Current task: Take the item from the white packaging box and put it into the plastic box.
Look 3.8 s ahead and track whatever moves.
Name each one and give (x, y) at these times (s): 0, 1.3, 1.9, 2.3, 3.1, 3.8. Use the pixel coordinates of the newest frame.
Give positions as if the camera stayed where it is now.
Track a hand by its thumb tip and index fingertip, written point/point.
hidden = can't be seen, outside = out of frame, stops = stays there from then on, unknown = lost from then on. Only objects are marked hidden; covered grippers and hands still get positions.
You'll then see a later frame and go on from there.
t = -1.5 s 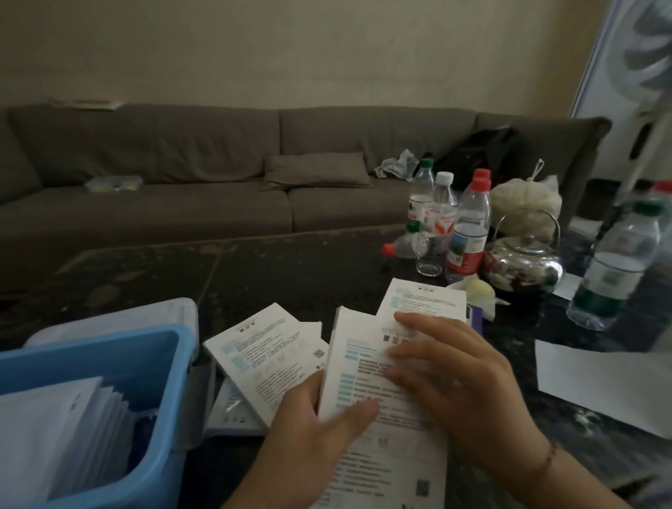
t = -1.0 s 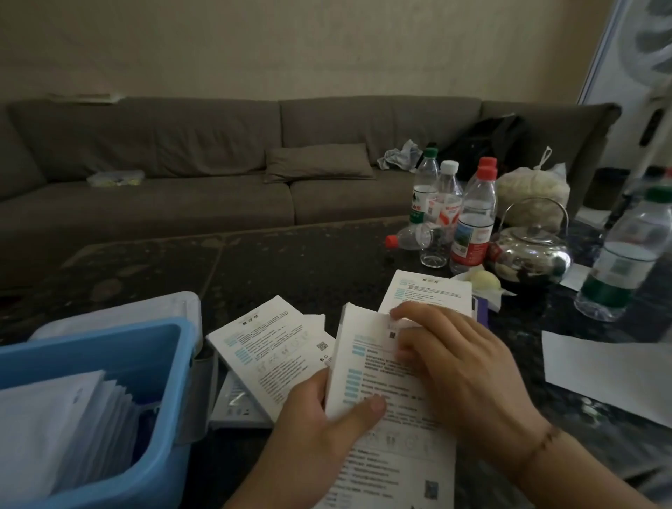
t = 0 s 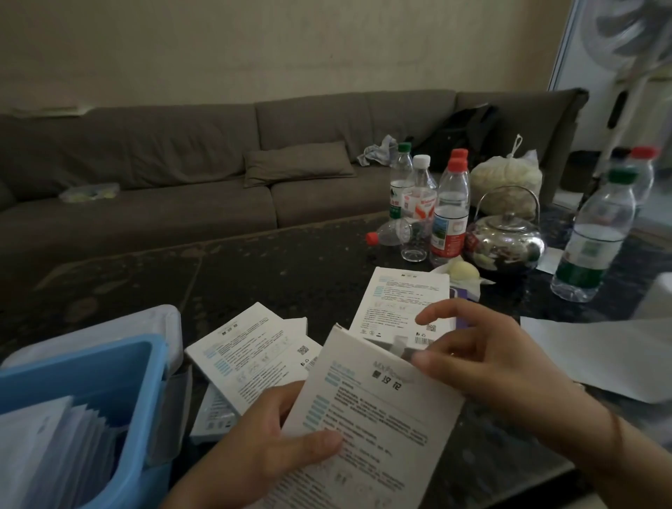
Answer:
white cardboard packaging box: (362, 436) (358, 426) (406, 403) (403, 412) (417, 405) (367, 474)
white sachet with teal label: hidden hidden hidden hidden (270, 407) outside
left hand: (357, 435)/(363, 399) (301, 372)/(275, 338) (346, 422)/(361, 420) (341, 423)/(343, 403) (224, 389)/(243, 403) outside
right hand: (409, 355)/(409, 328) (380, 365)/(374, 372) (439, 342)/(467, 301) (447, 357)/(466, 327) (475, 371)/(466, 358) (403, 426)/(406, 390)

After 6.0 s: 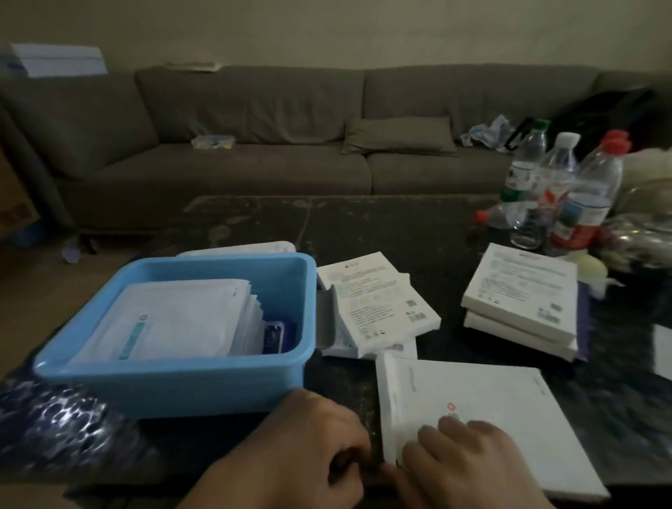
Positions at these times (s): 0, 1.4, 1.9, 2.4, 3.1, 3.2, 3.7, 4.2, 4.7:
white cardboard packaging box: (485, 415) (523, 419) (371, 435) (371, 435) (371, 435) (371, 435) (371, 435) (526, 416) (538, 405)
white sachet with teal label: hidden (384, 392) (223, 263) (155, 288) (154, 320) (149, 322) (164, 328) stops
left hand: (370, 462)/(377, 462) (367, 373)/(360, 387) (143, 271)/(170, 275) (73, 305)/(62, 272) (73, 320)/(68, 361) (78, 314)/(79, 351) (220, 317)/(216, 337) (397, 461)/(385, 455) (454, 420)/(468, 425)
right hand: (392, 432)/(423, 465) (450, 464)/(473, 497) (282, 243)/(298, 196) (206, 298)/(239, 227) (200, 302)/(212, 249) (194, 302)/(208, 251) (355, 344)/(361, 334) (427, 491)/(440, 460) (449, 426)/(475, 455)

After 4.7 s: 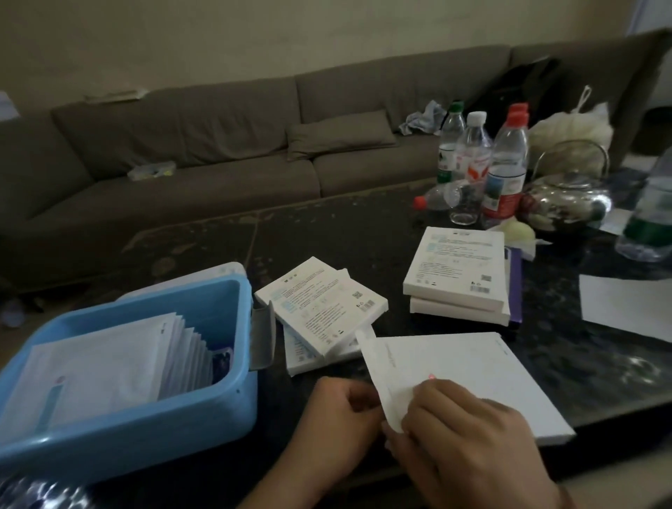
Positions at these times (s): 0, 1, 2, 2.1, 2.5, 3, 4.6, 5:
white cardboard packaging box: (467, 378) (466, 378) hidden hidden hidden (320, 420) (464, 360) (459, 372)
white sachet with teal label: hidden (320, 416) (174, 320) (186, 333) (177, 346) (180, 345) (97, 375) (97, 375)
left hand: (401, 409)/(412, 411) (283, 414)/(305, 393) outside outside outside (19, 364)/(27, 330) (399, 429)/(419, 401) (379, 401)/(399, 389)
right hand: (391, 418)/(419, 440) (383, 441)/(415, 444) (128, 320)/(142, 265) (131, 329)/(144, 275) (95, 344)/(128, 281) (89, 384)/(129, 297) (395, 390)/(431, 423) (442, 381)/(478, 433)

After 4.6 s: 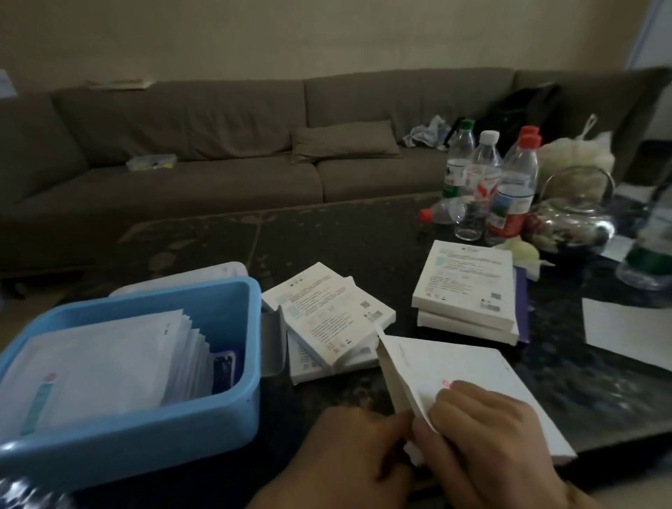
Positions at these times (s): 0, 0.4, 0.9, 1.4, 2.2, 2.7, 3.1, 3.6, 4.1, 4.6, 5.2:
white cardboard packaging box: (472, 378) (466, 389) (431, 403) (396, 417) (396, 417) (396, 417) (396, 417) (472, 380) (408, 378) (405, 389) (412, 389)
white sachet with teal label: hidden hidden hidden (225, 314) (84, 364) (104, 369) (94, 366) stops
left hand: (413, 447)/(435, 420) (395, 417)/(416, 406) unknown
right hand: (414, 408)/(446, 444) (464, 401)/(496, 457) unknown

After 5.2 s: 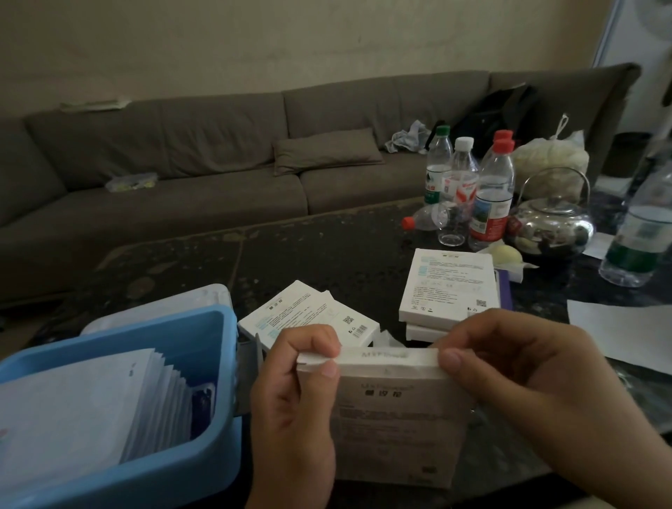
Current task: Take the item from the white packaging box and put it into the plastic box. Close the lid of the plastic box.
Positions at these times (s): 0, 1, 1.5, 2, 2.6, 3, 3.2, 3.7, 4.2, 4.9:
white cardboard packaging box: (394, 418) (395, 421) (384, 425) (392, 425) (403, 408) (348, 228) (324, 245) (324, 258) stops
white plastic lid with gray handle: (161, 306) (161, 306) (161, 306) (161, 306) (161, 306) (161, 306) (161, 306) (161, 306) (163, 303) (86, 393)
left hand: (336, 371)/(347, 355) (346, 364)/(338, 352) (347, 362)/(340, 350) (401, 406)/(346, 353) (384, 397)/(357, 314) (337, 248)/(317, 209) (296, 254)/(288, 235) (88, 304)/(68, 300) (81, 307)/(82, 316) outside
right hand: (454, 376)/(433, 356) (376, 342)/(364, 346) (381, 409)/(358, 405) (403, 408)/(383, 376) (362, 435)/(349, 330) (380, 208)/(383, 199) (347, 235)/(355, 227) (231, 282)/(236, 283) (198, 275)/(211, 264) (118, 398)/(166, 333)

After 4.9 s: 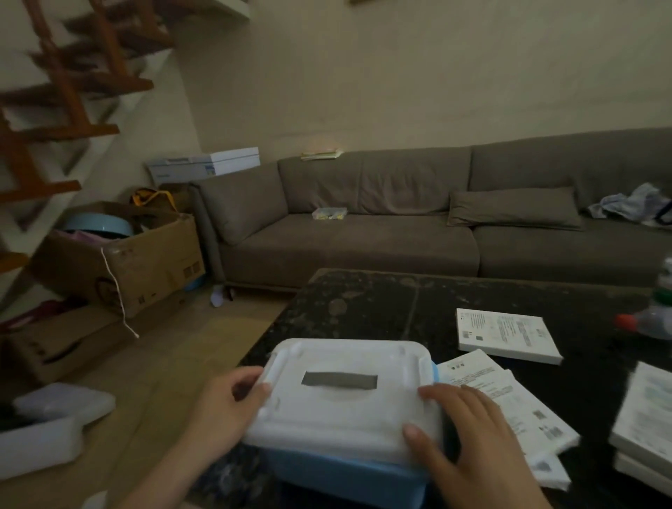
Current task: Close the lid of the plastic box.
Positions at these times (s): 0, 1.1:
left hand: (272, 385)/(275, 372) (271, 390)/(275, 398)
right hand: (394, 415)/(409, 375) (406, 424)/(442, 383)

